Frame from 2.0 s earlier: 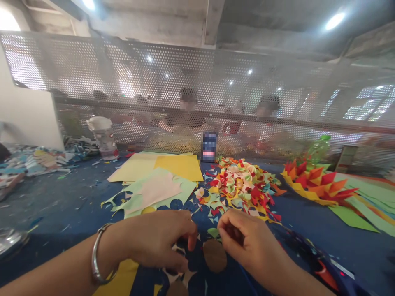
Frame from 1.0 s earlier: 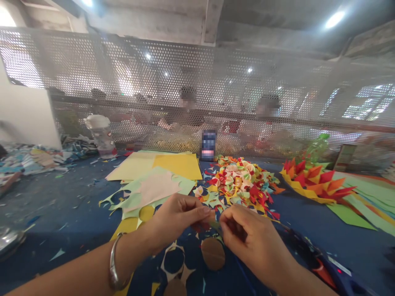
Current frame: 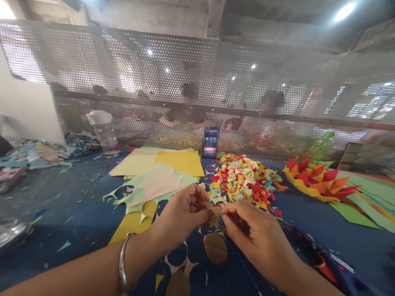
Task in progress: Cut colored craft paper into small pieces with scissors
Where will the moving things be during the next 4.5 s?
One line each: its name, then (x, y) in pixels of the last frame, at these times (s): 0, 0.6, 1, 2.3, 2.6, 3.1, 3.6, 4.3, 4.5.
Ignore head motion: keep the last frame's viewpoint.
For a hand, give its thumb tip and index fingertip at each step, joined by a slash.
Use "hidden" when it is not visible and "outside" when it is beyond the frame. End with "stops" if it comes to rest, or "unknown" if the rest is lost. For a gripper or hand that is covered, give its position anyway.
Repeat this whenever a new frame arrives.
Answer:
left hand: (220, 212)/(209, 203) (220, 211)/(206, 204) (220, 215)/(208, 206) (215, 218)/(210, 211) (214, 218)/(209, 210) (225, 225)/(213, 207) (218, 217)/(209, 203) (211, 217)/(207, 202) (212, 219)/(209, 205)

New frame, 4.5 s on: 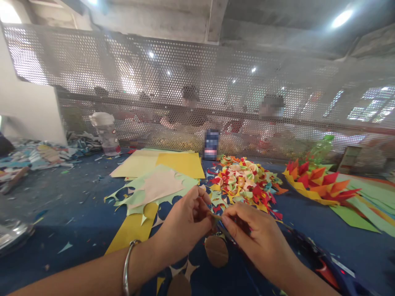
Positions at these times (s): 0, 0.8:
left hand: (213, 221)/(210, 207) (219, 218)/(222, 214)

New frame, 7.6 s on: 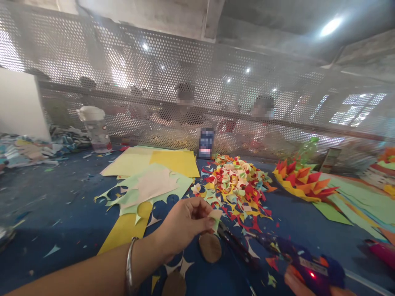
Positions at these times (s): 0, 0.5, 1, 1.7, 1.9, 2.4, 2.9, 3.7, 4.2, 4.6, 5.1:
small green and pale pink paper piece: (215, 218) (217, 222) (217, 224) (216, 232) (217, 233) (222, 234) (220, 229) stops
left hand: (221, 223)/(214, 219) (221, 228)/(214, 223) (222, 231)/(215, 225) (225, 237)/(218, 229) (226, 239)/(219, 232) (226, 252)/(228, 233) (223, 232)/(217, 233) (219, 229)/(218, 230) (224, 217)/(217, 222) (224, 219)/(216, 216) (222, 218)/(213, 207)

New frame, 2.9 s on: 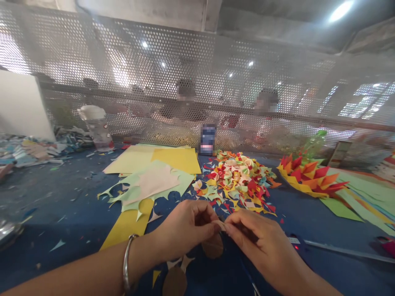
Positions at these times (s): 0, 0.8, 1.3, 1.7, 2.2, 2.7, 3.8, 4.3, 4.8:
left hand: (223, 228)/(217, 229) (219, 226)/(218, 227) (223, 213)/(217, 218) (223, 215)/(216, 212) (222, 215)/(212, 204) (223, 223)/(214, 205) (227, 233)/(217, 204) (224, 231)/(216, 200) (226, 227)/(220, 210)
right hand: (228, 227)/(229, 237) (229, 228)/(231, 238) (230, 229)/(227, 233) (230, 229)/(227, 234) (229, 230)/(226, 229) (229, 230)/(227, 232) (231, 228)/(225, 227) (234, 227)/(227, 228) (235, 229)/(232, 235)

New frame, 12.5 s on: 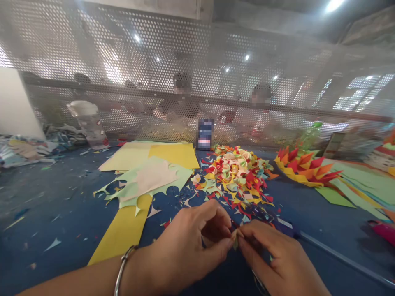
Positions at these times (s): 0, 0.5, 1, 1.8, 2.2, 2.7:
small green and pale pink paper piece: (235, 238) (232, 235) (229, 235) (232, 235) (219, 225) (195, 225)
left hand: (231, 244)/(231, 236) (226, 245)/(227, 240) (232, 251)/(225, 237) (231, 233)/(229, 235) (220, 220)/(217, 217) (197, 212)/(188, 219)
right hand: (239, 240)/(238, 251) (236, 240)/(233, 251) (236, 251)/(229, 252) (238, 242)/(238, 253) (241, 234)/(242, 250) (242, 247)/(243, 255)

